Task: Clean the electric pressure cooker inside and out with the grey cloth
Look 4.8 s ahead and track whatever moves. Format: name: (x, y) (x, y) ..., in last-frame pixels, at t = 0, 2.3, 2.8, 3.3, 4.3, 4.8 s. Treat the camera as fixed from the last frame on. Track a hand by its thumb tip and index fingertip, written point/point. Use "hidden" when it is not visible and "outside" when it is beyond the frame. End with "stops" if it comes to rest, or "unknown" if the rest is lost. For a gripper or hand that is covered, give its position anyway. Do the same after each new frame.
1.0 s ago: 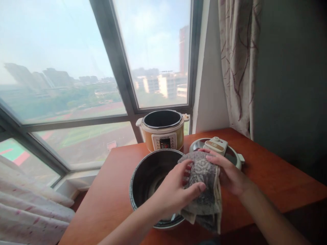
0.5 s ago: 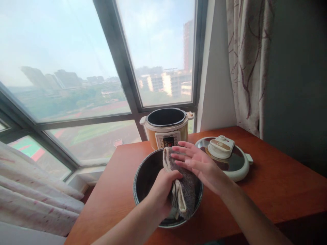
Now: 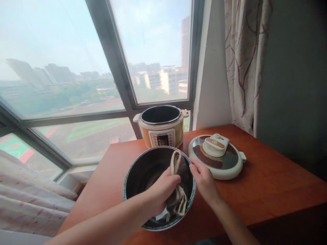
grey cloth: (179, 187) (175, 201) (179, 194) (181, 188) (182, 191) (184, 180)
gold inner pot with black interior: (159, 186) (166, 185) (165, 186) (163, 189) (164, 188) (167, 183)
left hand: (186, 182)/(185, 170) (164, 206)/(172, 211) (171, 202)/(180, 202) (187, 196)/(191, 185) (181, 207)/(182, 205) (180, 202)/(189, 191)
right hand: (189, 164)/(184, 159) (182, 151)/(179, 149) (198, 174)/(197, 164) (187, 160)/(184, 156) (198, 176)/(196, 166) (194, 161)/(194, 152)

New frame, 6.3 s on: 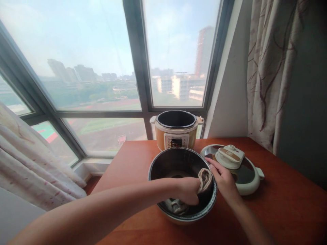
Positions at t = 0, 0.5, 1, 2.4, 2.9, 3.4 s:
grey cloth: (200, 187) (186, 198) (192, 186) (191, 186) (200, 180) (183, 197)
left hand: (193, 207)/(202, 202) (172, 201)/(177, 205) (187, 203)/(191, 199) (182, 198)/(185, 197) (191, 195)/(198, 189) (169, 197)/(174, 203)
right hand: (209, 164)/(205, 158) (206, 157)/(205, 151) (211, 185)/(211, 172) (214, 183)/(211, 174) (211, 174)/(208, 166) (204, 158)/(204, 151)

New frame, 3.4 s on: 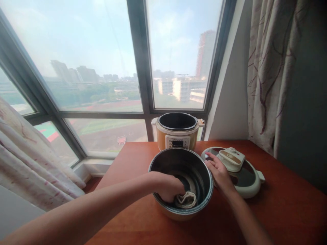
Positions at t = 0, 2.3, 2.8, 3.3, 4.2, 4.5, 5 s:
grey cloth: (184, 199) (199, 188) (207, 190) (191, 201) (204, 185) (196, 198) (175, 196)
gold inner pot with black interior: (180, 184) (186, 185) (190, 183) (186, 184) stops
left hand: (170, 199)/(176, 205) (195, 201)/(196, 200) (193, 201)/(198, 203) (178, 201)/(183, 204) (199, 200)/(202, 195) (184, 201)/(191, 204) (166, 190)/(172, 198)
right hand: (205, 161)/(205, 154) (214, 192)/(215, 177) (219, 176)/(221, 161) (209, 163)/(208, 153) (213, 191)/(221, 175) (217, 183)/(224, 169) (213, 179)/(215, 164)

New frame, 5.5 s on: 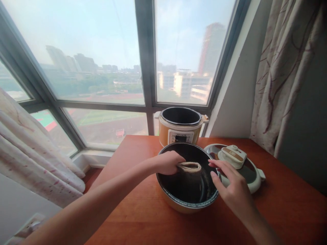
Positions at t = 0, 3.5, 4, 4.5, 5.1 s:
grey cloth: (187, 172) (192, 177) (189, 179) (215, 164) (247, 169)
gold inner pot with black interior: (187, 178) (191, 177) (192, 178) (202, 186) (202, 186)
left hand: (176, 168)/(181, 171) (193, 176)/(194, 173) (187, 183)/(191, 178) (212, 166)/(211, 150) (205, 191)/(201, 189)
right hand: (215, 171)/(210, 162) (215, 168)/(208, 164) (214, 166)/(210, 159) (245, 158)/(221, 153) (266, 159)/(253, 151)

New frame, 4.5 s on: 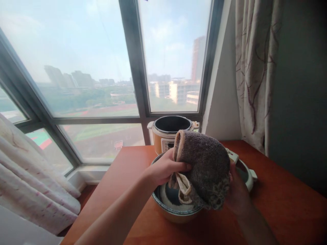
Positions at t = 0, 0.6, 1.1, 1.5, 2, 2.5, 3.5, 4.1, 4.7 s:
grey cloth: (202, 169) (233, 171) (246, 182) (239, 181) (222, 180) (186, 172) (180, 187) (164, 161) (174, 187)
gold inner pot with black interior: (176, 194) (176, 194) (177, 185) (172, 181) (169, 177) (150, 178) (153, 178) (151, 176) (155, 176)
left hand: (194, 171)/(197, 156) (195, 197)/(193, 195) (188, 212)/(178, 219) (166, 190)/(161, 206) (167, 187)/(170, 191) (163, 178)/(164, 172) (161, 175)/(167, 170) (159, 173)/(163, 165) (148, 153)/(158, 152)
right hand: (228, 161)/(209, 158) (246, 160)/(237, 154) (251, 173)/(249, 172) (243, 172)/(239, 172) (224, 172)/(225, 168) (184, 172)/(180, 168) (176, 201)/(179, 179) (164, 167)/(157, 151) (169, 211)/(174, 188)

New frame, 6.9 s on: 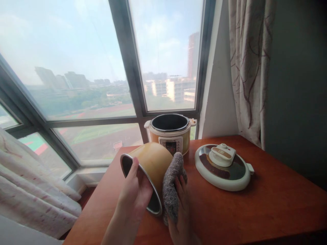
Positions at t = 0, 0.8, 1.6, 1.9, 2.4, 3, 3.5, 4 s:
grey cloth: (173, 185) (169, 170) (161, 163) (163, 163) (170, 164) (166, 158) (164, 154) (161, 163)
gold inner pot with black interior: (148, 176) (143, 173) (140, 177) (142, 172) (151, 171) (150, 169) (145, 171) (144, 167)
left hand: (140, 159)/(147, 151) (169, 204)/(170, 188) (160, 177)/(163, 168) (154, 167)/(158, 159) (148, 148)/(157, 141) (165, 196)/(167, 182) (170, 200)/(174, 192) (153, 175)/(156, 167)
right hand: (168, 208)/(172, 186) (168, 170)/(169, 154) (162, 172)/(154, 157) (164, 178)/(156, 161) (172, 184)/(165, 168) (166, 166)/(162, 150) (164, 159)/(160, 144) (163, 180)/(155, 165)

